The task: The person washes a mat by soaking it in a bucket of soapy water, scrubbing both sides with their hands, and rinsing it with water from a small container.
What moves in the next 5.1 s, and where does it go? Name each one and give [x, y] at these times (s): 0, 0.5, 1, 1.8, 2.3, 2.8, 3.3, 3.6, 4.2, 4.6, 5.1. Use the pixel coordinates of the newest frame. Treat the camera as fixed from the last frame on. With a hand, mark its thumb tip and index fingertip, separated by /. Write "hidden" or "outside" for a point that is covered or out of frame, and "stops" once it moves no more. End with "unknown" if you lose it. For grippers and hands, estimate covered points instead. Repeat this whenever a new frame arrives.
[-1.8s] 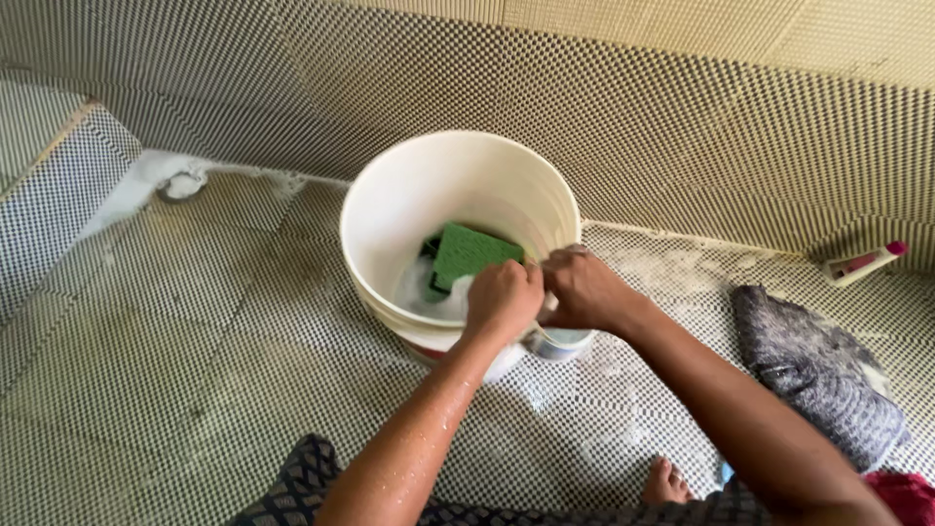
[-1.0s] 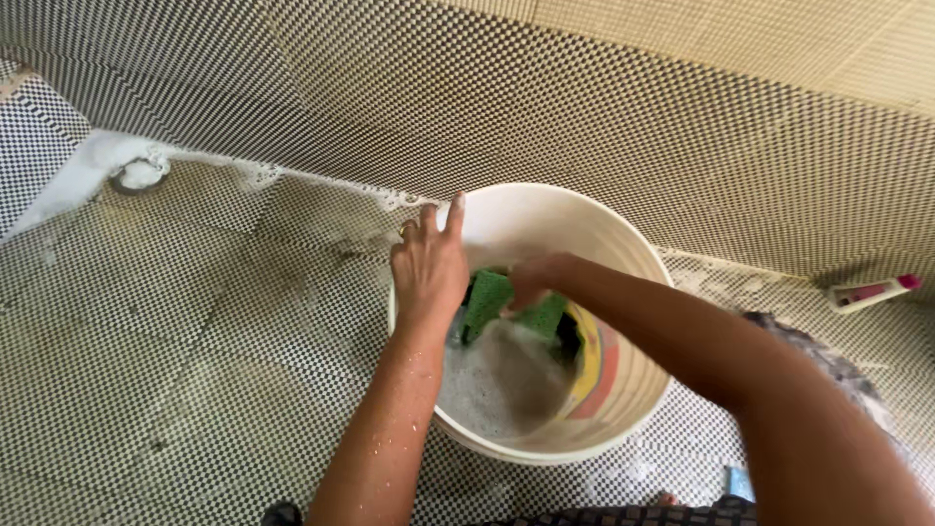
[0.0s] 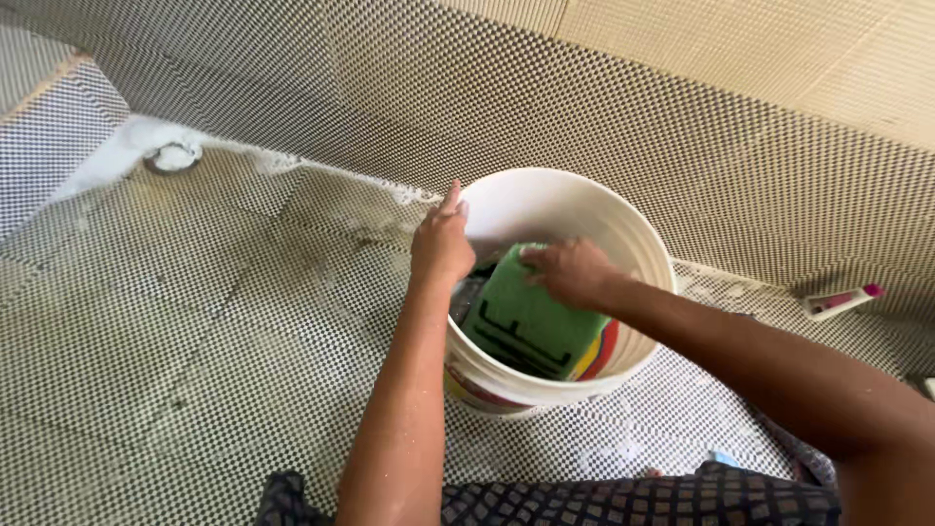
white plastic paint bucket: [552, 289] [557, 315] [550, 309] [556, 313] [561, 316] [563, 313] [570, 304] [566, 306] [567, 330] [566, 314] [568, 299]
green and black welcome mat: [532, 319] [661, 262] [590, 301] [502, 329] [513, 304] [520, 313] [501, 280] [559, 324] [837, 210] [611, 360] [519, 332]
left hand: [459, 235]/[467, 202] [473, 258]/[480, 224] [461, 266]/[466, 219] [468, 255]/[481, 219] [464, 247]/[481, 219] [466, 254]/[478, 223] [462, 237]/[483, 217] [466, 240]/[484, 219] [470, 258]/[475, 231] [466, 259]/[473, 230] [463, 253]/[469, 221]
right hand: [526, 281]/[524, 257] [682, 93]/[686, 42] [574, 227]/[573, 200] [487, 410]/[461, 350] [475, 387]/[463, 352] [491, 338]/[491, 300] [513, 319]/[504, 292] [560, 265]/[558, 232] outside [574, 247]/[555, 211] [510, 406]/[470, 356]

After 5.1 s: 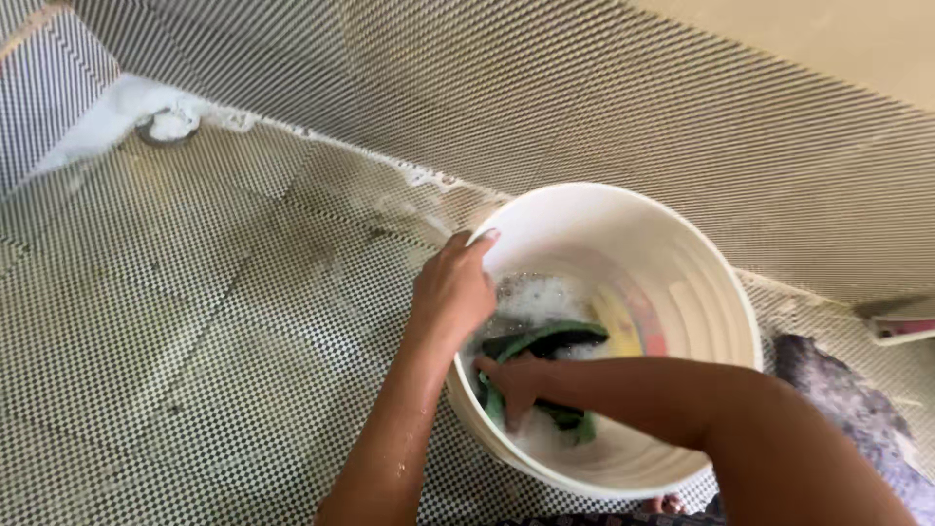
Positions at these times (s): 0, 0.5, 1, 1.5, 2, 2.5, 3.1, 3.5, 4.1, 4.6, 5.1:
white plastic paint bucket: [603, 339] [605, 342] [595, 334] [579, 345] [582, 344] [613, 333] [622, 345] [618, 348] [621, 338] [624, 328] [619, 329]
green and black welcome mat: [541, 368] [538, 348] [576, 413] hidden hidden [584, 347] [575, 319] hidden [619, 458] [542, 310] [578, 302]
left hand: [482, 271]/[492, 233] [488, 261]/[498, 236] [479, 242]/[498, 226] [475, 248]/[492, 226] [479, 272]/[489, 238] [483, 279]/[488, 244] [484, 273]/[503, 240] [490, 272]/[516, 238] [485, 273]/[506, 236] [500, 269]/[506, 240] [491, 256]/[512, 227]
right hand: [518, 424]/[478, 363] [505, 426]/[493, 405] [581, 321]/[572, 318] [845, 168]/[818, 173] [586, 292]/[577, 273] [516, 404]/[463, 351] [495, 389]/[471, 365] [602, 343]/[588, 276] [527, 384]/[513, 333] [481, 399]/[460, 355] [490, 400]/[480, 375]

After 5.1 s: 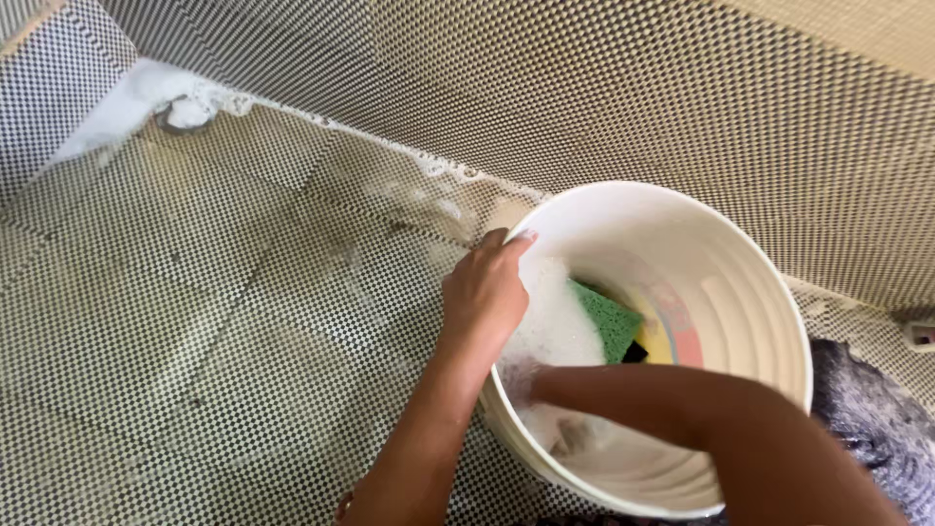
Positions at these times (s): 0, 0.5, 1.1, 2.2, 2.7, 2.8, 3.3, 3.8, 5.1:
white plastic paint bucket: [644, 351] [636, 349] [632, 346] [638, 334] [604, 341] [599, 341] [562, 309] [541, 308] [563, 317]
green and black welcome mat: [602, 324] [720, 490] [587, 392] [608, 317] [663, 282] [750, 240] outside outside [731, 368]
left hand: [506, 269]/[528, 238] [507, 272]/[536, 234] [504, 275]/[523, 242] [498, 256]/[523, 225] [490, 243]/[506, 232] [484, 251]/[507, 232] [468, 235]/[489, 219] [459, 235]/[476, 222] [459, 249]/[478, 226]
right hand: [502, 413]/[491, 386] [677, 292]/[671, 250] [549, 373]/[551, 326] [501, 408]/[499, 399] [764, 175]/[769, 129] outside/[905, 77] outside outside [634, 379]/[637, 346]

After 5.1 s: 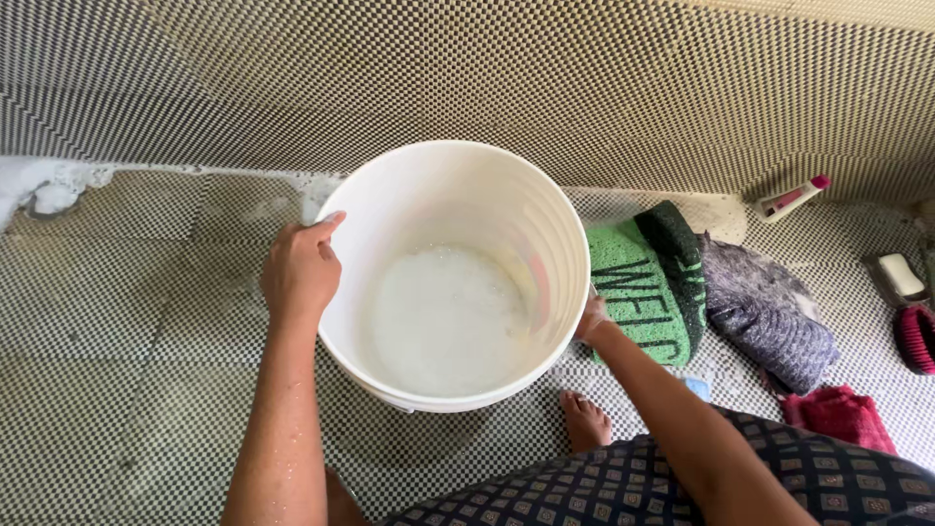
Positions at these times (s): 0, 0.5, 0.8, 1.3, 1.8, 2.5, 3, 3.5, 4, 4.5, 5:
white plastic paint bucket: [451, 275] [444, 273] [437, 272] [431, 267] [333, 249] [317, 261] stops
green and black welcome mat: [649, 285] [649, 285] [649, 285] [649, 285] [649, 285] [649, 285] [649, 285] [644, 281] [633, 257] [589, 316] [575, 275]
small white plastic container: hidden [571, 318] [570, 300] [570, 299] [569, 303] [519, 344] [556, 351] [502, 317] [467, 302] stops
left hand: [327, 240]/[341, 216] [322, 237]/[335, 209] [319, 233]/[333, 209] [316, 232]/[329, 209] [213, 296]/[211, 265] [484, 245]/[449, 203] [577, 353]/[550, 293] [513, 349]/[496, 298] [546, 291]/[530, 238] [556, 264]/[552, 254] [632, 222]/[637, 218]
right hand: [560, 315]/[558, 286] [548, 315]/[546, 289] [555, 333]/[556, 331] [550, 333]/[555, 332] [551, 333]/[549, 323] [502, 369]/[495, 355] [602, 302]/[639, 274] [604, 334]/[624, 311] [668, 279]/[655, 260] [639, 282]/[630, 257] [611, 317]/[623, 276]

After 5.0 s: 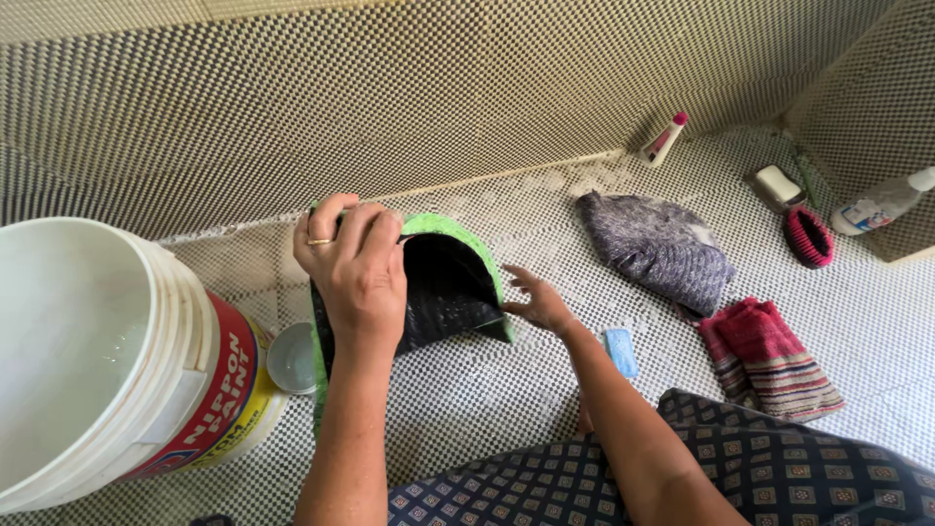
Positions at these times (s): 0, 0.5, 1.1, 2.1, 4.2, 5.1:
green and black welcome mat: [424, 285] [420, 261] [521, 160] [458, 289] stops
blue soap bar: [621, 352] [621, 352] [621, 352] [621, 352] [393, 335] [409, 255]
left hand: [402, 229]/[399, 225] [345, 209]/[334, 204] [371, 237]/[365, 222] [399, 353]/[376, 337] [377, 389]/[365, 341] [386, 443]/[369, 356]
right hand: [498, 309]/[503, 264] [528, 238]/[521, 212] [583, 169]/[565, 155] [559, 311]/[566, 305] [416, 352]/[402, 344] [424, 289]/[406, 266]

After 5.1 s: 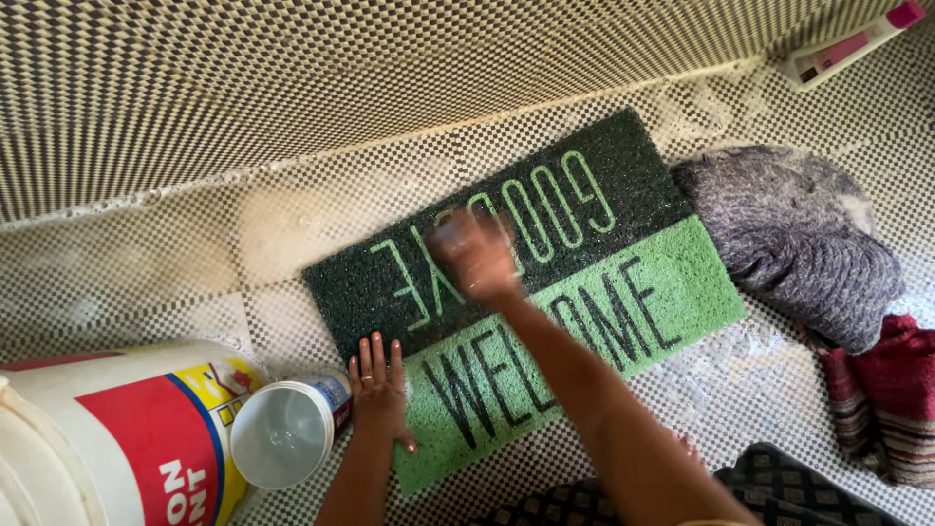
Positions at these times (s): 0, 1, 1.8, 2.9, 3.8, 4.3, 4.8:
blue soap bar: [449, 234] [622, 210] [622, 178] [736, 375] [736, 363] stops
left hand: [413, 450]/[390, 342] [420, 444]/[396, 338] [418, 449]/[397, 344] [423, 414]/[405, 367] [397, 424]/[404, 371] [418, 429]/[404, 371] [422, 405]/[408, 364]
right hand: [463, 258]/[439, 227] [531, 197]/[550, 154] [586, 179]/[608, 157] [675, 328]/[696, 314] [512, 366]/[513, 346] [554, 330]/[569, 299] [566, 373]/[546, 348]

